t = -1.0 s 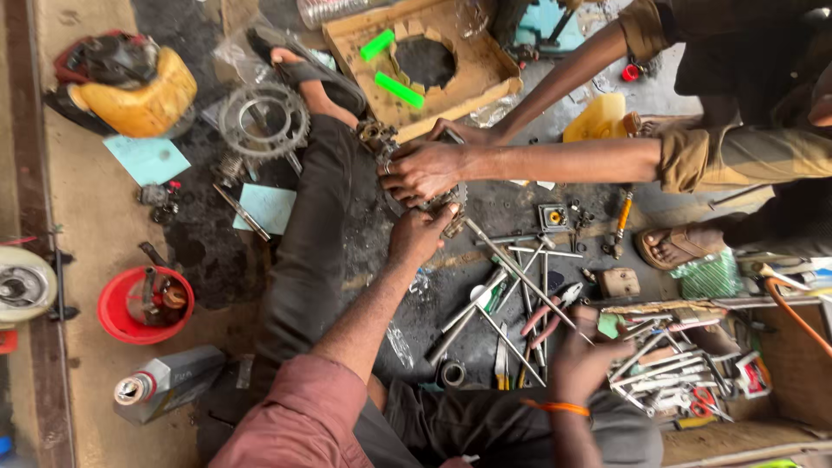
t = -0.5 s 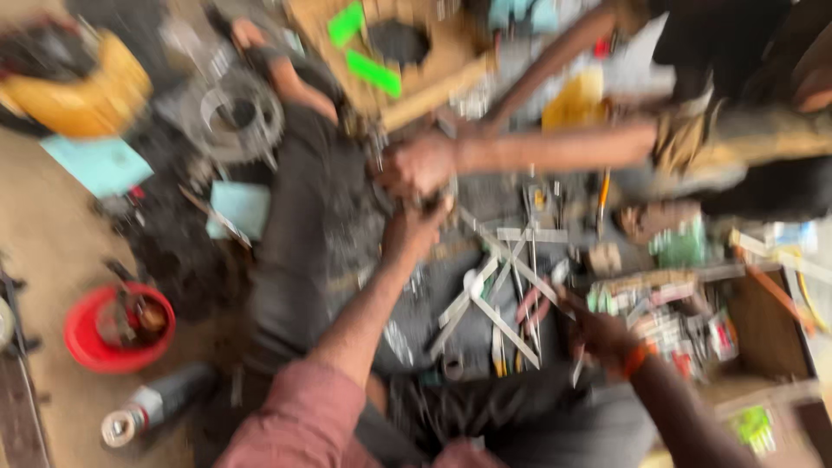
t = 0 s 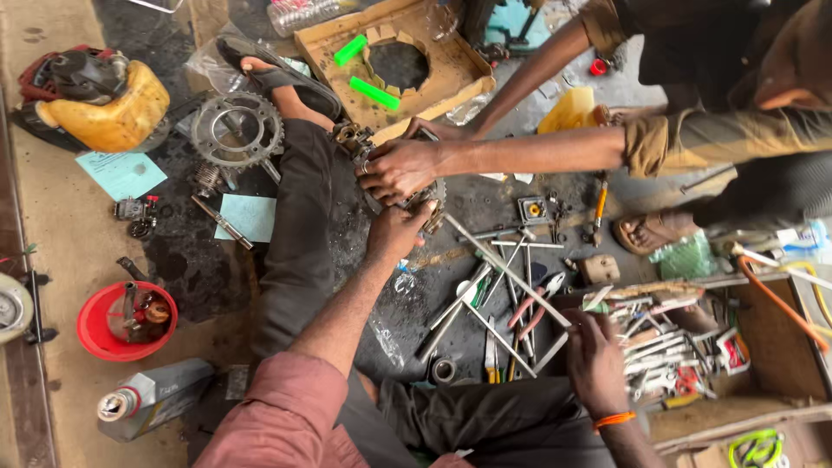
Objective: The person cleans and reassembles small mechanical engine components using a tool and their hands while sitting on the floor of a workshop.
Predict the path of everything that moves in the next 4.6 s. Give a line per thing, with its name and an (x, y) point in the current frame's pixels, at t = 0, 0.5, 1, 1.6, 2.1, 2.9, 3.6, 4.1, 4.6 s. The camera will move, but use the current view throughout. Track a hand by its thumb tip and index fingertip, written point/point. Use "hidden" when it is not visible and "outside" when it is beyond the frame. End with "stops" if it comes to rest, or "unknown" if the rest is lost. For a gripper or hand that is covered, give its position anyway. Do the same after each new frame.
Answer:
metal T-handle socket wrench: (512, 274) (495, 291) (487, 290) (464, 284) (530, 355) (494, 277) (487, 276) (487, 265) (477, 303)
left hand: (428, 207)/(419, 232) (428, 217)/(412, 247) (423, 201)/(414, 227) (419, 201)/(412, 222) (427, 200)/(411, 225) (421, 202)/(407, 224) (418, 207)/(404, 236) (418, 206)/(410, 229) (421, 199)/(405, 229)
right hand: (565, 335)/(560, 317) (492, 324)/(497, 309) (512, 295)/(515, 290) (504, 309)/(506, 296) (611, 438)/(539, 378) (534, 339)/(539, 320) (539, 334)/(542, 319) (538, 313)/(538, 329) (518, 361)/(525, 356)

